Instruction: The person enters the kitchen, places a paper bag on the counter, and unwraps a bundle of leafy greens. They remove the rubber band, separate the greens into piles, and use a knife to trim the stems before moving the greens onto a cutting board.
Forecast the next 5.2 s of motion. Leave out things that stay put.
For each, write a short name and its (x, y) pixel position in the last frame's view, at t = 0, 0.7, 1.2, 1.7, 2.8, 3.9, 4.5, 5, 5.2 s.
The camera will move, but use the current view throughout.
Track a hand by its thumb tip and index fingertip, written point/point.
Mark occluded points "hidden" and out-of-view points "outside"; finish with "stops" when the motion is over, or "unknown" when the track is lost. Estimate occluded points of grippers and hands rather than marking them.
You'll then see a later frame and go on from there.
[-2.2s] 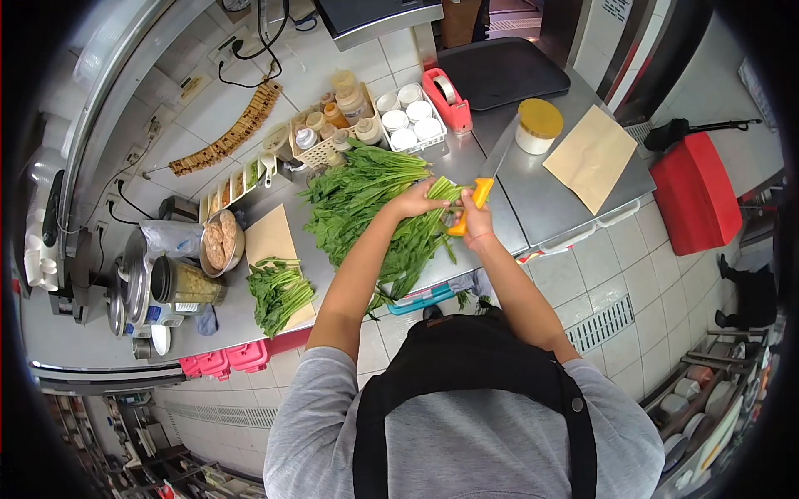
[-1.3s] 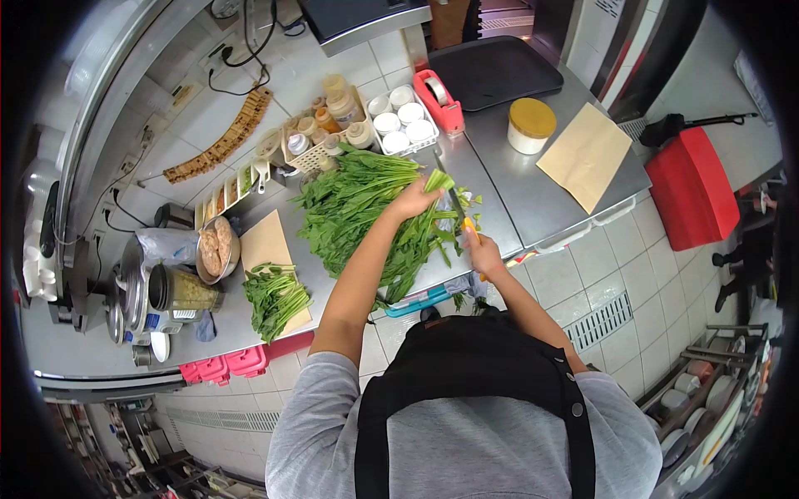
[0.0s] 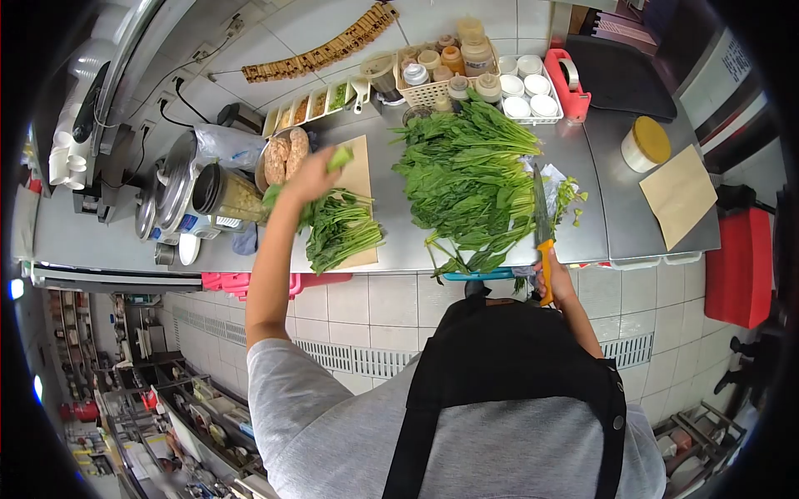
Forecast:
knife with yellow-orange handle: (546, 241) (564, 246) (589, 263) (582, 256) (567, 234) (565, 263) (576, 277) (580, 261) (574, 261)
small bunch of leafy greens: hidden hidden hidden (510, 189) (390, 179) hidden hidden hidden hidden
thin leafy stalk: hidden hidden hidden hidden (506, 249) (501, 241) (501, 245) (507, 227) (509, 224)
left hand: (339, 166)/(338, 149) (474, 206)/(476, 191) (544, 155)/(542, 147) (541, 184)/(534, 176) (454, 154)/(446, 147) (537, 235)/(539, 220) (545, 219)/(542, 211) (539, 201)/(535, 200) (539, 205)/(538, 203)
right hand: (553, 245)/(537, 267) (570, 254)/(554, 272) (592, 275)/(576, 290) (586, 271)/(574, 286) (572, 244)/(559, 263) (572, 280)/(567, 290) (583, 292)/(581, 303) (588, 281)/(582, 288) (581, 277)/(576, 282)

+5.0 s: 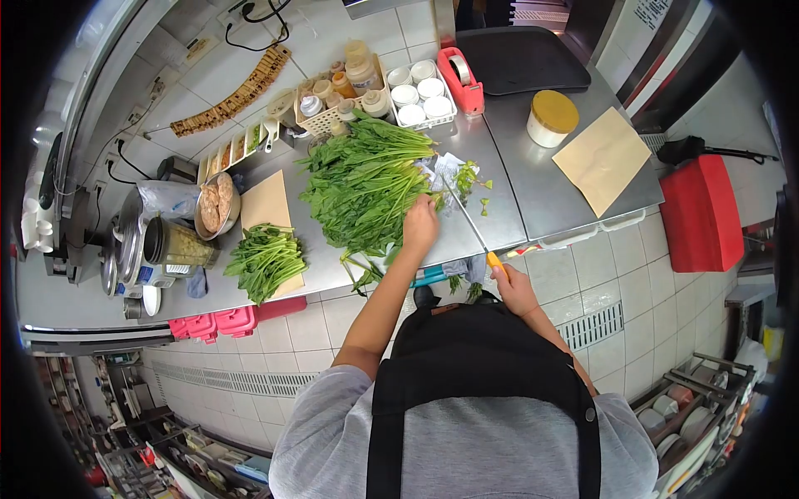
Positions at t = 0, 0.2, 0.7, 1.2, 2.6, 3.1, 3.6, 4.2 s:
knife with yellow-orange handle: (486, 248) (480, 250) (475, 217) (483, 200) (483, 213) (490, 212) (471, 206) (472, 208)
thin leafy stalk: (409, 231) (412, 228) (420, 215) (271, 195) hidden hidden hidden hidden
bent leafy stalk: (363, 271) (363, 271) (363, 271) (363, 271) (363, 271) (355, 269) (346, 271) (290, 195)
left hand: (433, 199)/(430, 200) (434, 203)/(435, 202) (450, 192)/(448, 188) (264, 196)/(262, 186) (430, 241)/(423, 230) (364, 272)/(345, 265) (343, 251)/(332, 248) (296, 193)/(290, 187)
right hand: (497, 266)/(496, 275) (489, 264)/(490, 270) (475, 227)/(474, 243) (484, 202)/(477, 219) (490, 227)/(485, 242) (500, 223)/(496, 240) (479, 219)/(476, 235) (479, 221)/(474, 237)

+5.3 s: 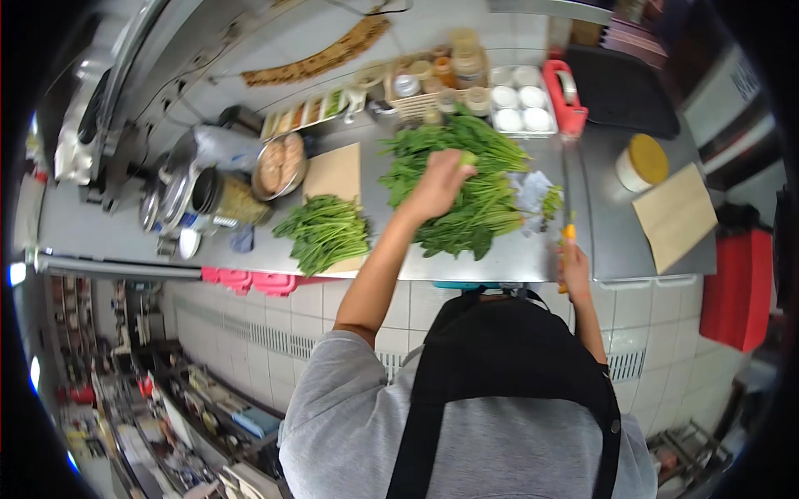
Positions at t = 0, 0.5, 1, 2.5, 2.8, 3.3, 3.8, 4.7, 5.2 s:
knife with yellow-orange handle: (569, 222) (554, 232) (555, 241) (554, 229) (556, 233) (555, 221) (553, 222) (556, 237) (573, 257)
bent leafy stalk: (449, 168) (300, 203) hidden hidden hidden hidden hidden hidden hidden
bunch of leafy greens: hidden hidden hidden (492, 161) (497, 166) (476, 114) (294, 186) hidden hidden
left hand: (467, 166)/(468, 164) (321, 193)/(317, 186) (397, 146)/(393, 132) (529, 180)/(517, 179) (533, 187)/(526, 183) (487, 88)/(487, 94) (333, 181)/(324, 161) (408, 151)/(401, 133) (514, 160)/(489, 128)
right hand: (571, 237)/(558, 251) (557, 245)/(548, 261) (556, 257)/(550, 269) (556, 249)/(550, 260) (558, 248)/(551, 261) (558, 232)/(543, 249) (556, 234)/(541, 247) (558, 252)/(545, 265) (573, 276)/(560, 284)

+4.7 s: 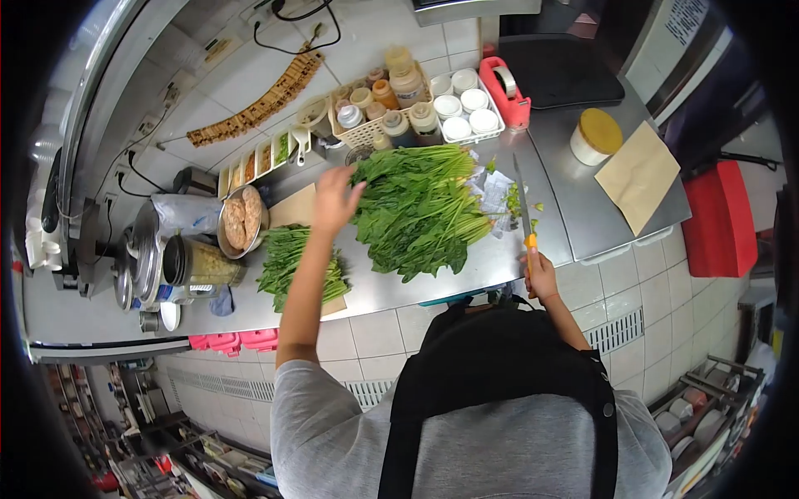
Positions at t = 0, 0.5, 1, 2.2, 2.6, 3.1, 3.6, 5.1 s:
knife with yellow-orange handle: (528, 231) (549, 245) (546, 240) (522, 220) (504, 198) (510, 205) (529, 221) (535, 234)
bunch of leafy greens: (418, 160) (421, 159) (417, 158) (442, 175) (441, 175) (411, 166) (226, 234) hidden
left hand: (364, 183)/(354, 166) (469, 167)/(438, 140) (449, 163)/(441, 143) (494, 188)/(484, 182) (486, 181)/(475, 174) (421, 122)/(421, 119) (247, 205)/(241, 188) (433, 173)/(432, 172)
right hand: (533, 245)/(523, 260) (553, 263)/(543, 274) (552, 258)/(542, 270) (526, 236)/(522, 249) (508, 208)/(504, 224) (517, 217)/(507, 232) (534, 233)/(522, 246) (539, 251)/(531, 262)

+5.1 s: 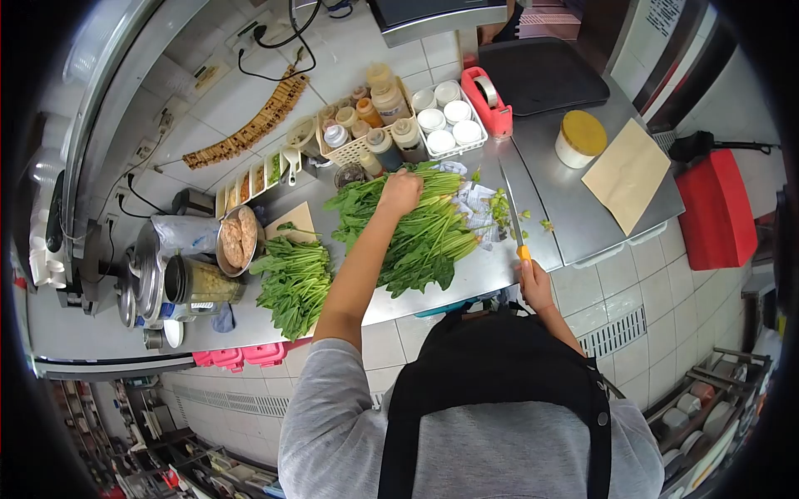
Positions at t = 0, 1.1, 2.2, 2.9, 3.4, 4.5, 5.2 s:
knife with yellow-orange handle: (521, 242) (514, 245) (482, 236) (484, 222) (463, 205) (484, 181) (492, 182)
thick bunch of leafy greens: (399, 191) (400, 189) (402, 199) (417, 209) (408, 208) (421, 216) (417, 215)
left hand: (417, 188)/(416, 187) (427, 188)/(417, 178) (434, 208)/(424, 190) (449, 210)/(444, 195) (437, 205)/(433, 188) (449, 216)/(450, 202) (448, 219)/(446, 202)
right hand: (525, 258)/(518, 269) (520, 261)/(513, 269) (493, 254)/(495, 258) (491, 237)/(495, 246) (469, 215)/(472, 227) (471, 205)/(472, 202) (483, 203)/(486, 199)

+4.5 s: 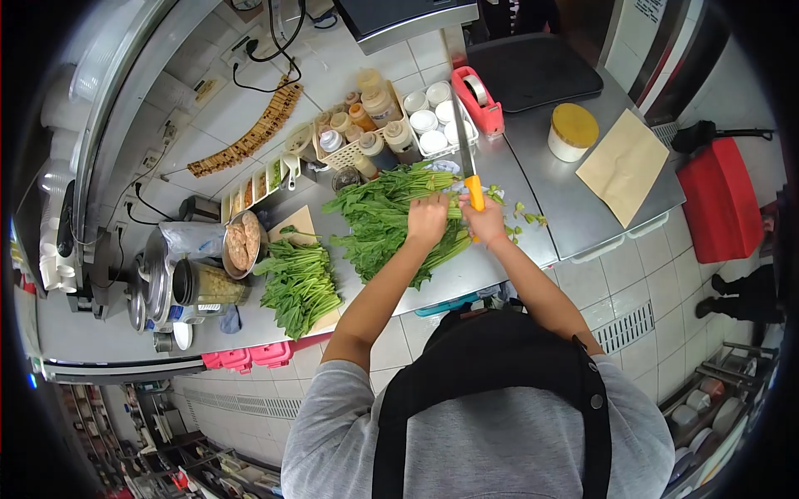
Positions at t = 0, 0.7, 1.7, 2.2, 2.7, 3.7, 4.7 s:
knife with yellow-orange handle: (472, 177) (480, 178) (459, 202) (483, 220) (482, 226) (473, 173) (466, 160)
thick bunch of leafy greens: (412, 215) (409, 214) (392, 200) (408, 197) (399, 197) (406, 202) (376, 190)
left hand: (440, 213)/(440, 200) (439, 216)/(437, 200) (424, 188)/(418, 171) (439, 197)/(430, 179) (424, 184)/(423, 172) (438, 192)/(442, 179) (401, 168)/(400, 157)
right hand: (460, 202)/(461, 199) (471, 199)/(475, 195) (462, 214)/(461, 227) (485, 232)/(484, 242) (484, 243)/(485, 243) (467, 189)/(462, 199) (443, 189)/(441, 179)

